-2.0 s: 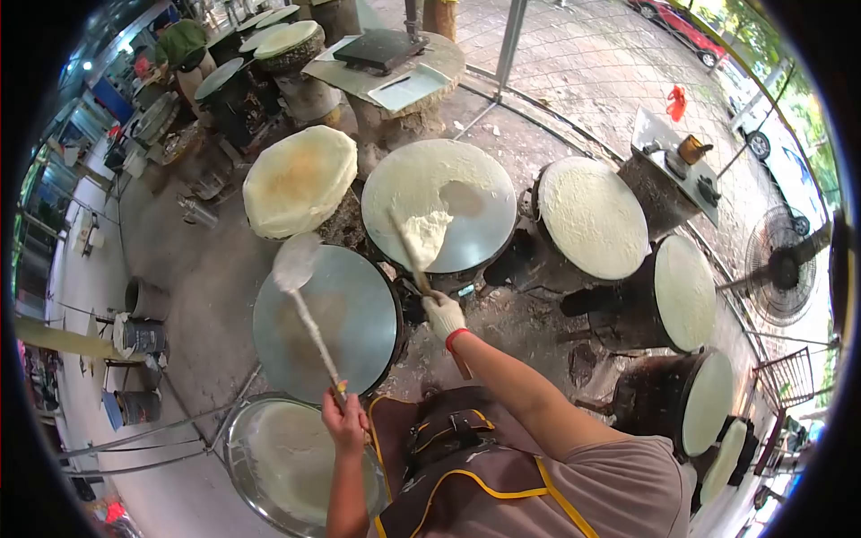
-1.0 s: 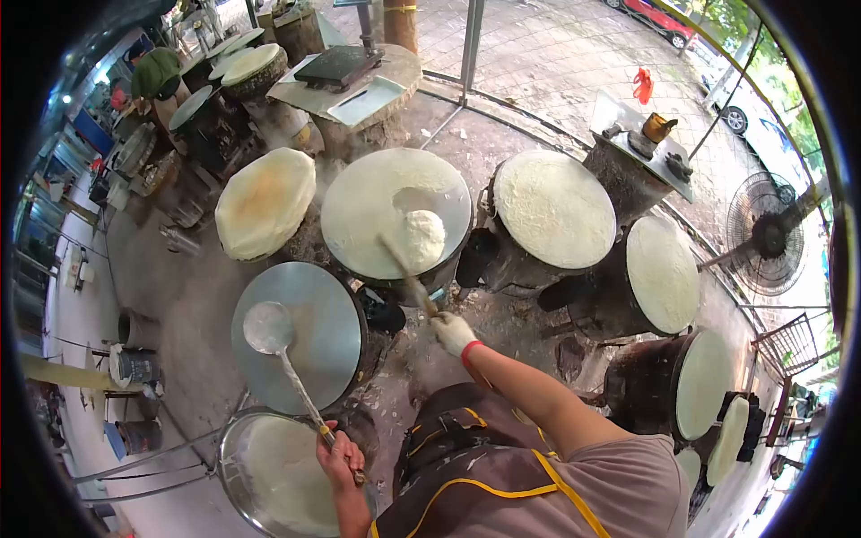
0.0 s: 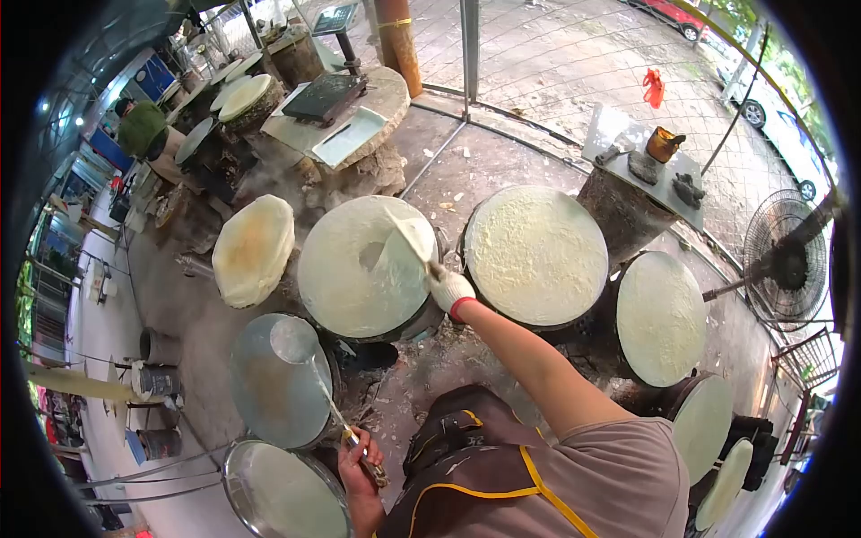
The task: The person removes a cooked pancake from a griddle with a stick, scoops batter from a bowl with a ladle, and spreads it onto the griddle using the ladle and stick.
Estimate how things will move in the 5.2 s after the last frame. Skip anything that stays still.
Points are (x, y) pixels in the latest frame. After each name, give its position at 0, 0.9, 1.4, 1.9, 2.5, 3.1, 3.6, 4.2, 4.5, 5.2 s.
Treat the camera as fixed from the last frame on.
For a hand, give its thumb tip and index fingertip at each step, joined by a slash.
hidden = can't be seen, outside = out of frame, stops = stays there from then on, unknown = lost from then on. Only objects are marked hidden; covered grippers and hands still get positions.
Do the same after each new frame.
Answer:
long-handled metal ladle: (327, 395) (367, 386) (350, 339) (329, 347) (263, 383) (242, 382) (234, 399) (242, 431) (246, 448) (260, 499)
flat wooden spreading stick: (430, 266) (427, 260) (434, 297) (432, 306) (349, 352) (328, 379) (274, 383) (268, 382) (265, 372) (255, 370)
left hand: (360, 443)/(355, 432) (383, 417)/(382, 415) (378, 365)/(374, 368) (345, 383)/(354, 379) (290, 410)/(290, 410) (256, 411)/(249, 404) (248, 436)/(232, 418) (257, 472)/(242, 454) (264, 481)/(247, 469) (287, 506)/(281, 502)
right hand: (428, 275)/(431, 266) (429, 267)/(429, 266) (444, 303)/(439, 301) (431, 308)/(428, 300) (357, 361)/(353, 349) (324, 380)/(326, 370) (277, 386)/(280, 379) (275, 390)/(277, 384) (273, 380)/(273, 376) (262, 368)/(265, 368)

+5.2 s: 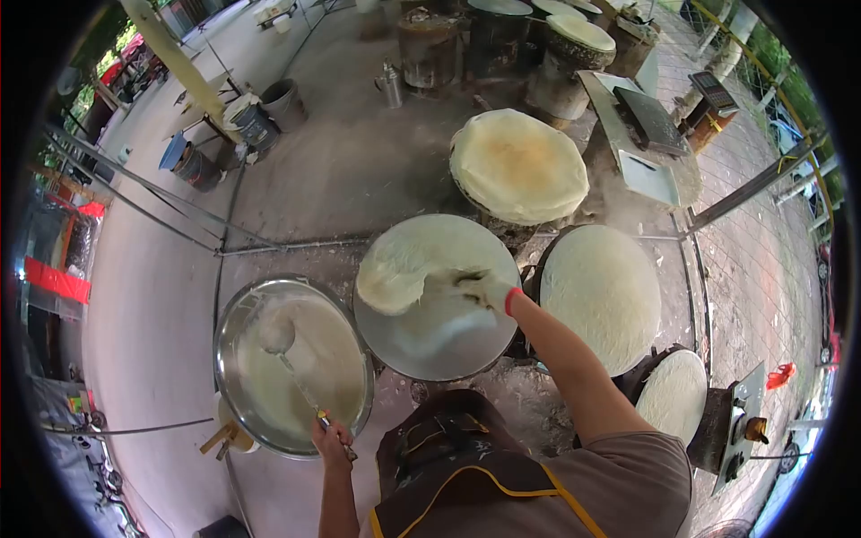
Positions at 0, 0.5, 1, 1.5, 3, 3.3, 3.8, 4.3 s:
long-handled metal ladle: (304, 387) (317, 415) (335, 438) (307, 440) (323, 463) (386, 472) (392, 463) (371, 445)
flat wooden spreading stick: (451, 278) (442, 302) (458, 330) (491, 380) (480, 400) (509, 378) (519, 317) (502, 377)
left hand: (334, 422)/(328, 410) (349, 447)/(341, 437) (366, 465)/(360, 456) (324, 468)/(324, 459) (327, 492)/(335, 487) (387, 507)/(394, 498) (396, 500)/(398, 490) (372, 482)/(374, 472)
right hand: (465, 290)/(461, 288) (459, 305)/(461, 308) (483, 329)/(481, 332) (491, 392)/(487, 394) (475, 412)/(476, 406) (507, 390)/(509, 381) (516, 333)/(519, 330) (498, 379)/(503, 367)

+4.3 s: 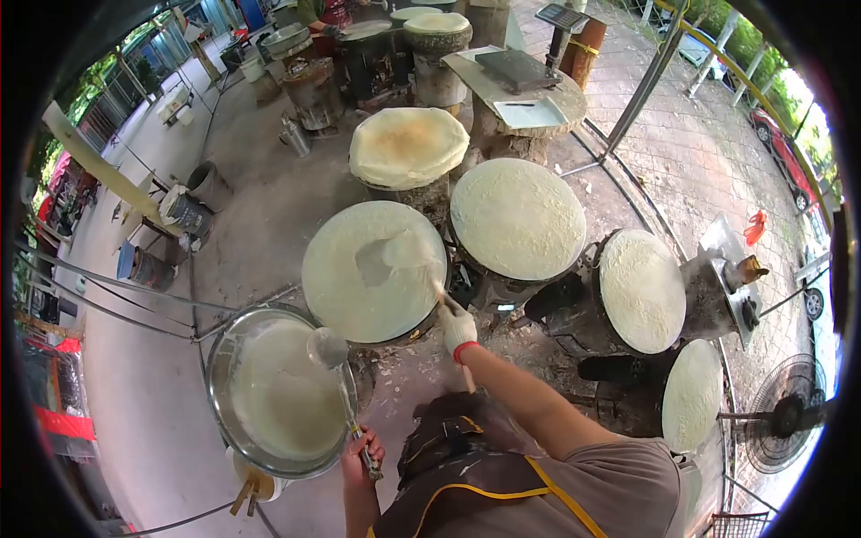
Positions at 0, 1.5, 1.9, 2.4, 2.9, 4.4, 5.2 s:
long-handled metal ladle: (347, 399) (363, 342) (340, 380) (459, 398) (649, 490) (644, 534) (640, 527)
flat wooden spreading stick: (445, 304) (422, 339) (409, 366) (520, 409) outside outside outside
large thin round pancake: (677, 503) (677, 503) (677, 503) (677, 503) (677, 533) outside outside
left hand: (362, 437)/(362, 429) (380, 370)/(381, 373) (354, 408)/(353, 412) (452, 435)/(451, 433) (632, 501)/(631, 503) (638, 533)/(638, 533) (636, 526)/(634, 527)
right hand: (442, 306)/(443, 296) (432, 349)/(428, 342) (419, 373)/(417, 360) (523, 424)/(524, 410) outside outside outside

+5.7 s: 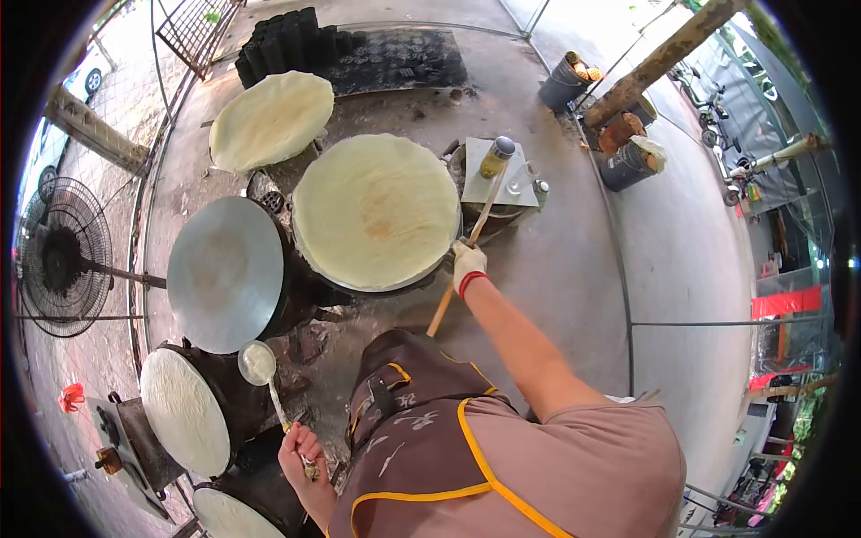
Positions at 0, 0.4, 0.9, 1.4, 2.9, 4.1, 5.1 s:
long-handled metal ladle: (278, 406) (281, 421) (282, 427) (280, 435) (256, 417) outside (589, 522)
flat wooden spreading stick: (470, 245) (457, 248) (460, 241) (462, 215) (201, 106) (346, 495) (560, 518)
large thin round pancake: (377, 211) (376, 210) (375, 211) (374, 210) (242, 112) (272, 118) (272, 118)
left hand: (290, 427)/(295, 428) (292, 439)/(297, 443) (294, 446)/(298, 454) (291, 452)/(297, 462) (274, 430)/(281, 442) outside (589, 514)/(595, 509)
right hand: (456, 240)/(458, 238) (451, 232)/(448, 234) (453, 227)/(449, 227) (453, 198)/(453, 206) (218, 90)/(220, 91) (352, 485)/(349, 487) (564, 522)/(565, 516)

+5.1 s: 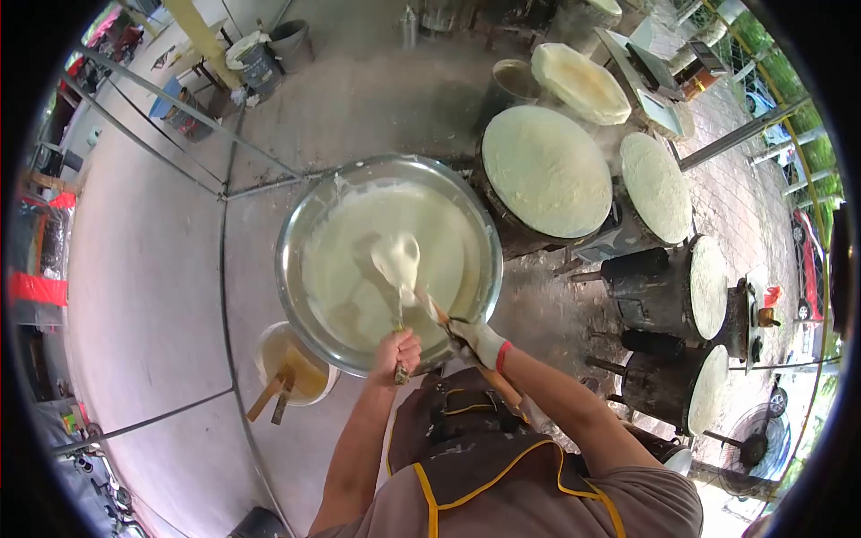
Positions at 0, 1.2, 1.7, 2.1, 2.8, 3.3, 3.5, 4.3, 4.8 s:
long-handled metal ladle: (400, 304) (626, 499) outside outside outside outside outside (641, 536) (607, 523)
flat wooden spreading stick: (464, 343) outside outside outside outside outside outside outside outside
left hand: (407, 329)/(399, 343) (611, 504)/(610, 504) outside outside (618, 536)/outside (641, 518)/(636, 531) (641, 516)/(637, 527) (630, 535)/(629, 534) (601, 520)/(605, 517)
right hand: (451, 323)/(446, 330) outside outside outside outside outside outside outside outside

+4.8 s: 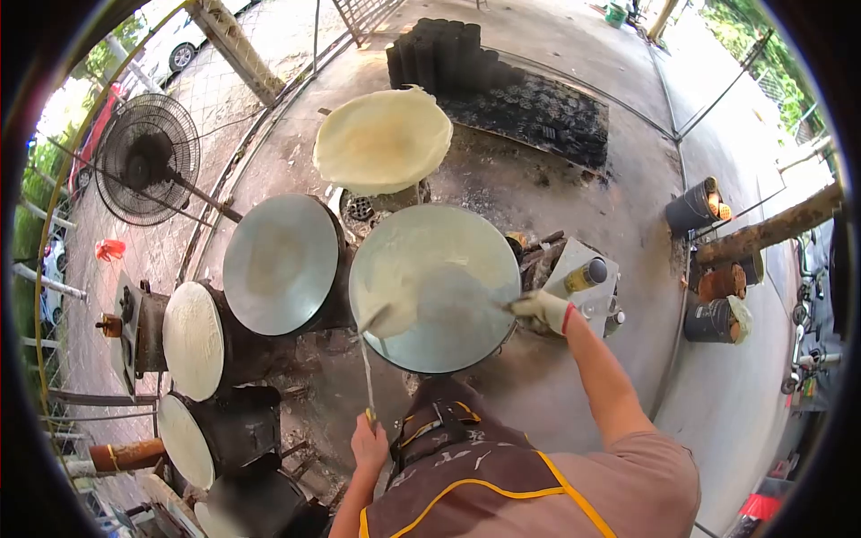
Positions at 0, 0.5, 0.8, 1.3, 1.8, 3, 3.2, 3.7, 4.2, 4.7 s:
long-handled metal ladle: (369, 379) (387, 403) (380, 407) (325, 391) (246, 443) (403, 471) (394, 460) (372, 448) (390, 442) (406, 435)
flat wooden spreading stick: (509, 308) (480, 305) (495, 314) (383, 409) (392, 395) (489, 392) (510, 391) (512, 365) (494, 340) (490, 317)
left hand: (378, 426)/(370, 418) (394, 451)/(384, 444) (384, 456)/(373, 446) (331, 444)/(330, 437) (265, 483)/(268, 477) (420, 517)/(414, 503) (412, 507)/(408, 496) (384, 491)/(383, 481) (398, 482)/(398, 470) (417, 462)/(417, 462)
right hand: (508, 310)/(511, 312) (473, 308)/(469, 308) (495, 317)/(490, 314) (380, 416)/(378, 406) (386, 399)/(392, 395) (496, 405)/(496, 397) (514, 409)/(516, 399) (507, 376)/(508, 364) (484, 348)/(482, 343) (500, 326)/(495, 319)

